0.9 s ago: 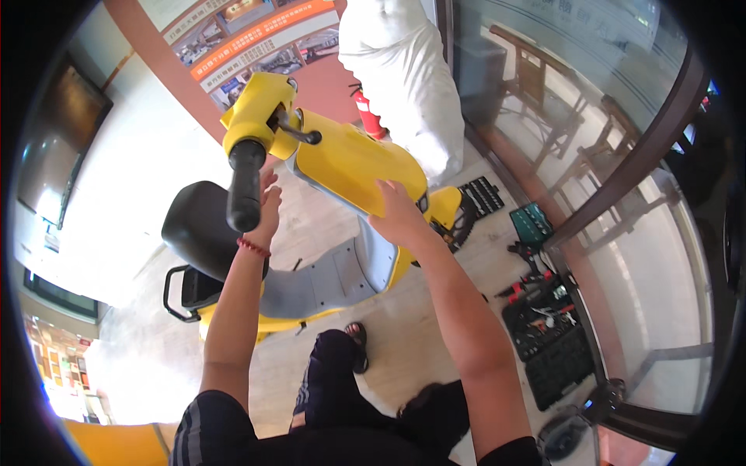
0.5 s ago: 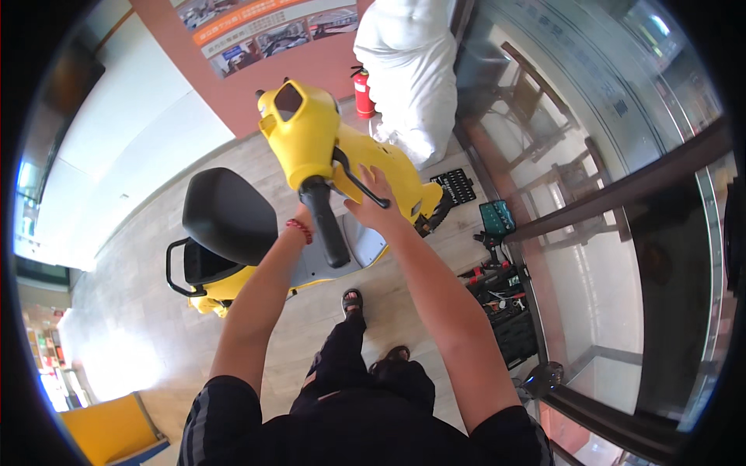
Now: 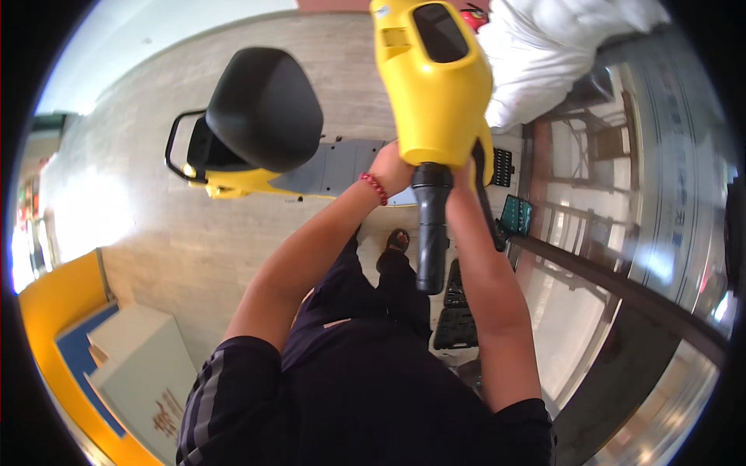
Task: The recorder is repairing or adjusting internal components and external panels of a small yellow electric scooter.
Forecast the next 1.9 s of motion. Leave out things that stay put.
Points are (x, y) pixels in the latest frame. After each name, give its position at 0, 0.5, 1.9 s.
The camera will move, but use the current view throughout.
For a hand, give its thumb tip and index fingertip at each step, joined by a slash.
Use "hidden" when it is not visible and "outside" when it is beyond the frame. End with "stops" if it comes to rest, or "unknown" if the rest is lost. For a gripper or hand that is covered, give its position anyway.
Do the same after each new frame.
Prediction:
left hand: (425, 162)/(431, 151) (444, 163)/(456, 148) (435, 168)/(450, 152)
right hand: (430, 141)/(441, 132) (437, 154)/(458, 142) (455, 190)/(468, 177)

